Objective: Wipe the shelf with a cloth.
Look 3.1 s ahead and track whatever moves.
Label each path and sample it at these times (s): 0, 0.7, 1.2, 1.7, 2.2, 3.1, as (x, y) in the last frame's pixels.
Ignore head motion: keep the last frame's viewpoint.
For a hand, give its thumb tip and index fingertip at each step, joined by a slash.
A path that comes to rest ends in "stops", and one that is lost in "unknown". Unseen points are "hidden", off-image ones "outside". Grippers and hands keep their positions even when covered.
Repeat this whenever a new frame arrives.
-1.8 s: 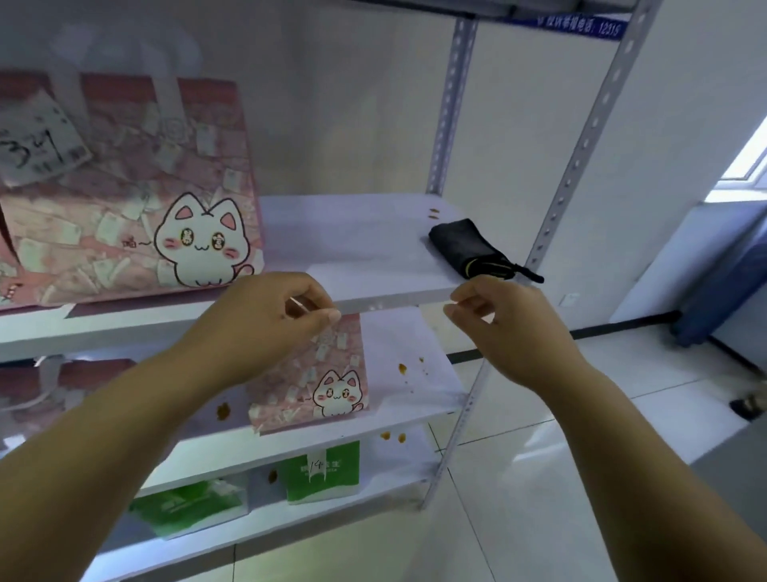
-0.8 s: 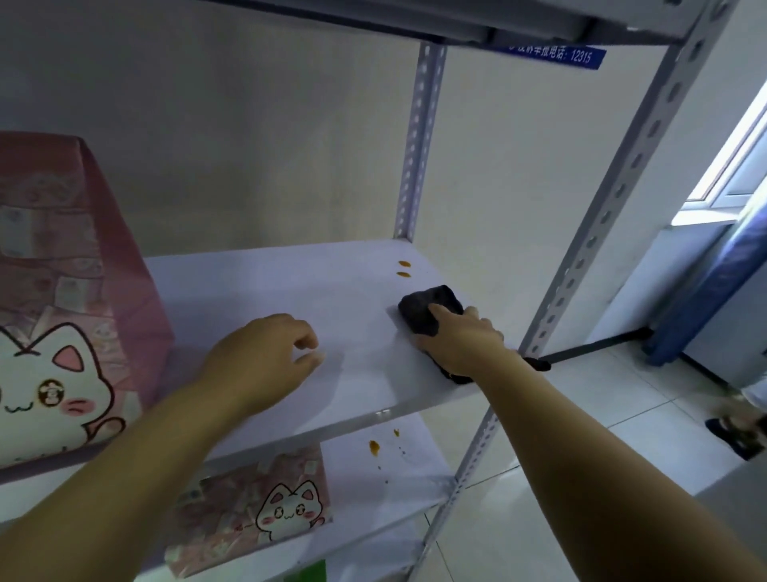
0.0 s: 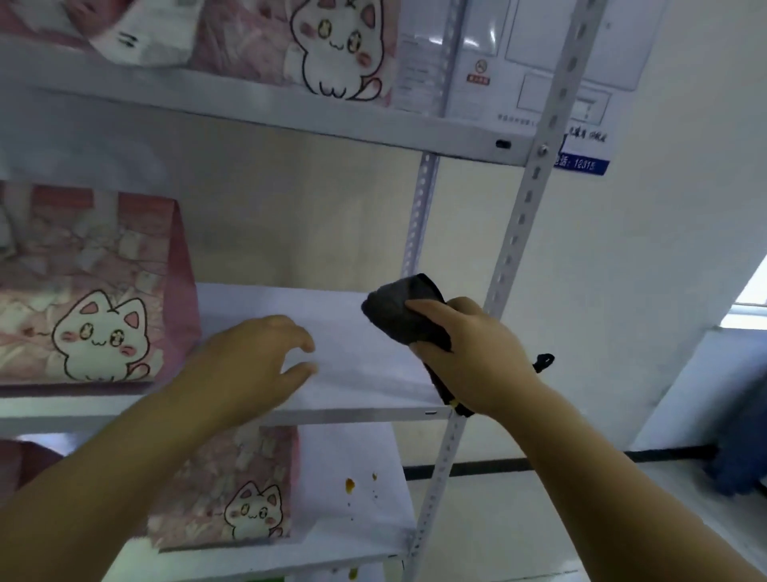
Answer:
dark gray cloth: (419, 324) (489, 100) (397, 48) (357, 126) (377, 129) (492, 141)
left hand: (319, 359)/(316, 344) (325, 140)/(323, 102) (267, 119)/(243, 90) (270, 104)/(243, 97) (277, 92)/(248, 79) (397, 94)/(363, 109)
right hand: (410, 333)/(404, 291) (474, 106)/(489, 43) (379, 49)/outside (286, 70)/(301, 83) (305, 72)/(334, 94) (449, 89)/(453, 89)

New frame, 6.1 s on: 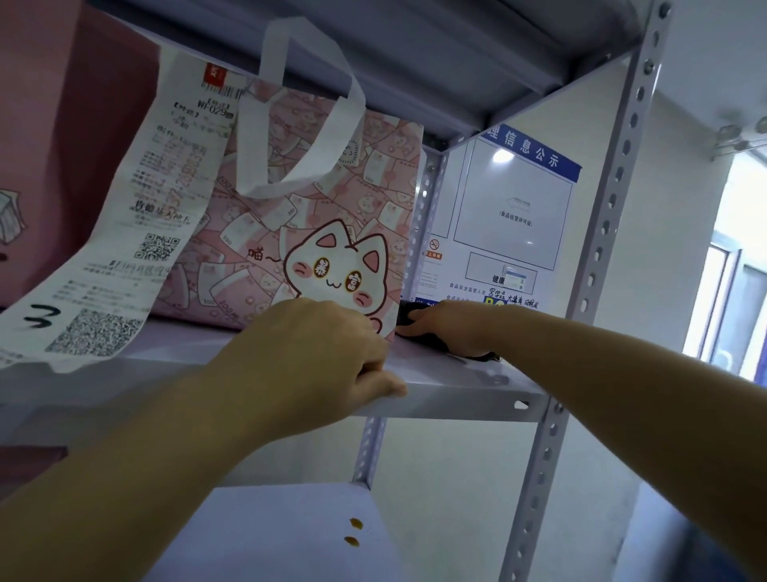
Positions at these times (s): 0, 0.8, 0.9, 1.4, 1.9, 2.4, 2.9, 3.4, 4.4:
dark gray cloth: (431, 331) (444, 342) (449, 348) (536, 463) outside outside outside outside (383, 540)
left hand: (416, 358)/(384, 360) (416, 376)/(364, 369) (416, 373)/(367, 365) (380, 450)/(358, 411) outside outside outside outside outside
right hand: (406, 338)/(399, 330) (466, 337)/(401, 336) (471, 341)/(406, 343) (541, 440)/(476, 420) outside outside outside outside/(357, 578) (371, 549)/(388, 531)

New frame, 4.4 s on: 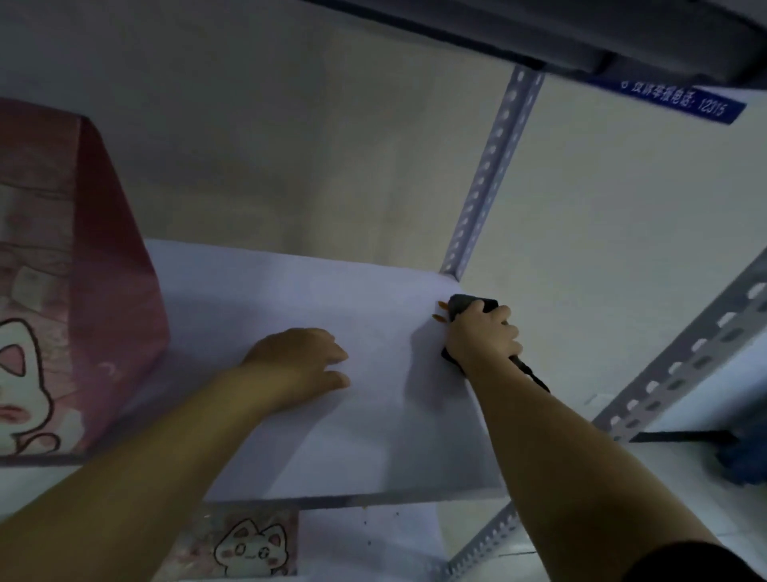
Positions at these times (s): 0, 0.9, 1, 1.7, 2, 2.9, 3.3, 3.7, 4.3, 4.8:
dark gray cloth: (472, 322) (384, 311) (379, 316) (424, 351) (410, 400) outside outside outside outside (364, 565)
left hand: (351, 373)/(346, 357) (350, 375)/(347, 350) (349, 375)/(348, 349) (319, 406)/(315, 393) (288, 456)/(284, 444) outside outside outside outside outside
right hand: (459, 327)/(478, 316) (376, 309)/(373, 291) (376, 314)/(371, 295) (412, 353)/(417, 330) (404, 405)/(408, 369) (195, 527)/(197, 451) outside outside outside (368, 580)/(361, 544)

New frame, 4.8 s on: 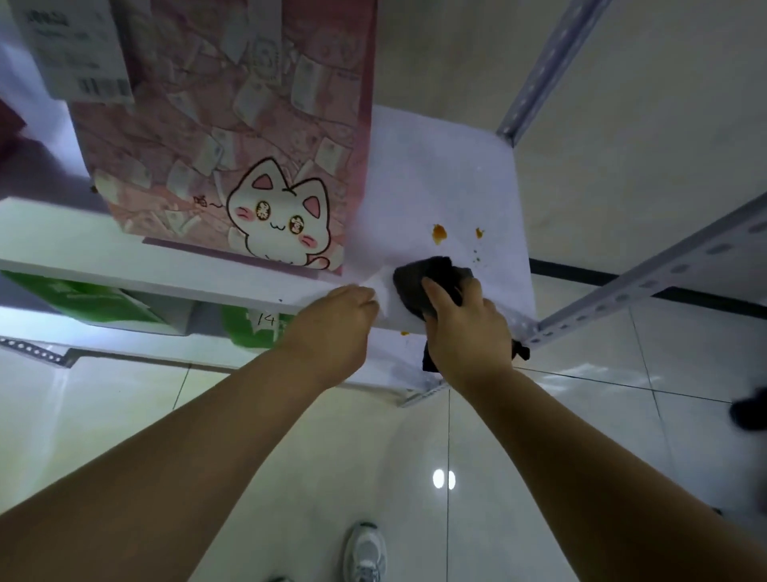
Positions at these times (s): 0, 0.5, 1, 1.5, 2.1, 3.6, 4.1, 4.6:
dark gray cloth: (431, 294) (428, 231) (441, 223) (435, 240) (456, 266) (462, 298) (451, 278) (417, 280)
pink cat bag with barcode label: (228, 120) (228, 120) (228, 120) (228, 120) (228, 120) (363, 96) (377, 111) (377, 111)
left hand: (354, 322)/(374, 303) (369, 303)/(372, 301) (368, 299)/(375, 304) (363, 307)/(375, 303) (358, 323)/(367, 296) (282, 196)/(269, 154) (294, 231)/(266, 179) (305, 305)/(293, 269)
right hand: (433, 310)/(430, 273) (417, 240)/(423, 215) (434, 230)/(441, 206) (429, 250)/(430, 222) (443, 283)/(455, 245) (413, 191)/(438, 138) (431, 238)/(475, 191) (402, 284)/(417, 245)

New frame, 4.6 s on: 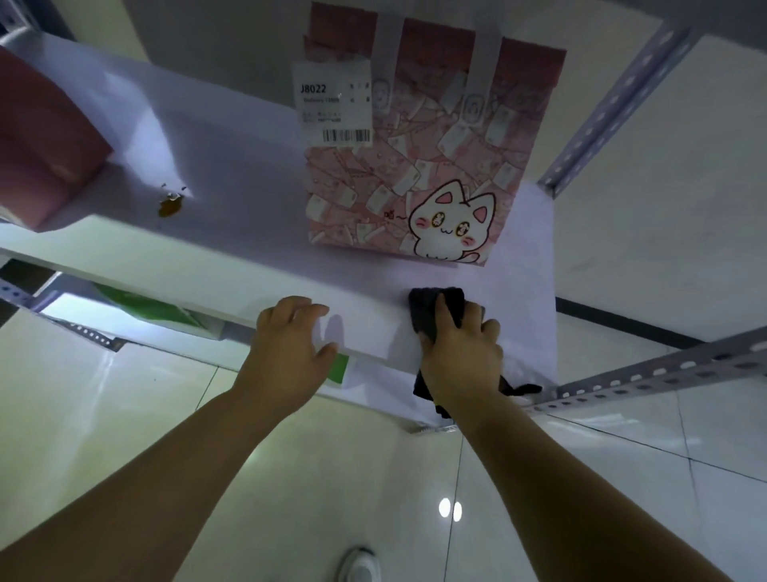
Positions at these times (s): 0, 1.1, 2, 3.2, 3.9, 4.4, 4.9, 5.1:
dark gray cloth: (439, 330) (265, 306) (184, 175) (165, 212) (143, 252) (99, 209) stops
pink cat bag with long receipt: (42, 144) (42, 144) (42, 144) (42, 144) (42, 144) (42, 144) outside outside
left hand: (329, 343)/(322, 306) (197, 332)/(204, 300) (111, 253)/(114, 253) (111, 272)/(107, 262) (68, 273)/(73, 257) outside outside outside
right hand: (423, 331)/(443, 293) (268, 306)/(276, 270) (192, 178)/(200, 155) (175, 225)/(181, 199) (138, 221)/(159, 221) outside/(3, 155) (23, 117)/(40, 135) (47, 108)/(70, 111)

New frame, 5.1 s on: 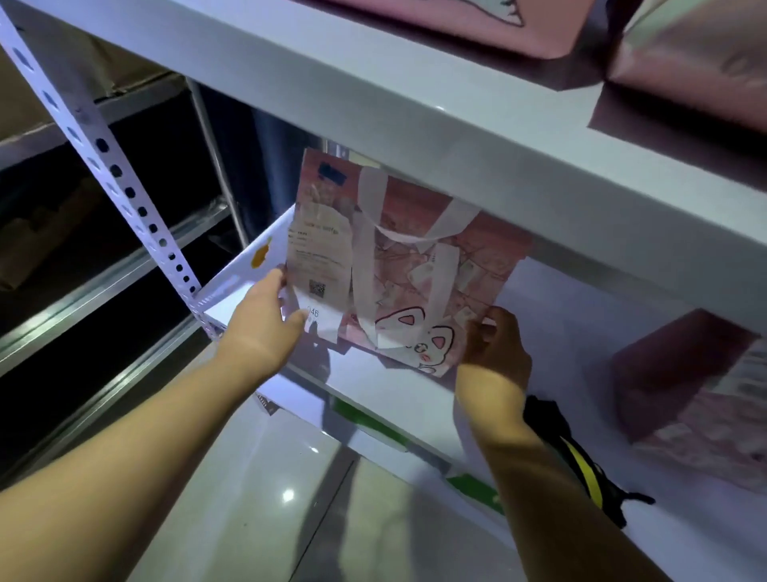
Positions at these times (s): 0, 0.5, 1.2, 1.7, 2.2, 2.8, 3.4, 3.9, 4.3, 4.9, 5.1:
dark gray cloth: (573, 456) (573, 456) (557, 459) (470, 487) (262, 355) (234, 295) (219, 250) (233, 252) (251, 268) (233, 320) (232, 341)
pink cat bag with long receipt: (398, 266) (473, 282) stops
left hand: (304, 307)/(298, 269) (391, 333)/(392, 278) (382, 414)/(371, 370) (345, 484)/(336, 446) (205, 378)/(193, 340) (181, 251)/(150, 249) (184, 256)/(153, 249) (182, 255)/(151, 250) (181, 254)/(150, 252) (172, 273)/(161, 256) (194, 331)/(188, 307)
right hand: (471, 317)/(476, 314) (522, 351)/(572, 313) (519, 455)/(547, 413) (449, 471)/(464, 425) (295, 360)/(303, 314) (273, 313)/(273, 276) (244, 257)/(243, 239) (264, 267)/(262, 253) (287, 279)/(291, 259) (278, 334)/(280, 306) (280, 352)/(286, 322)

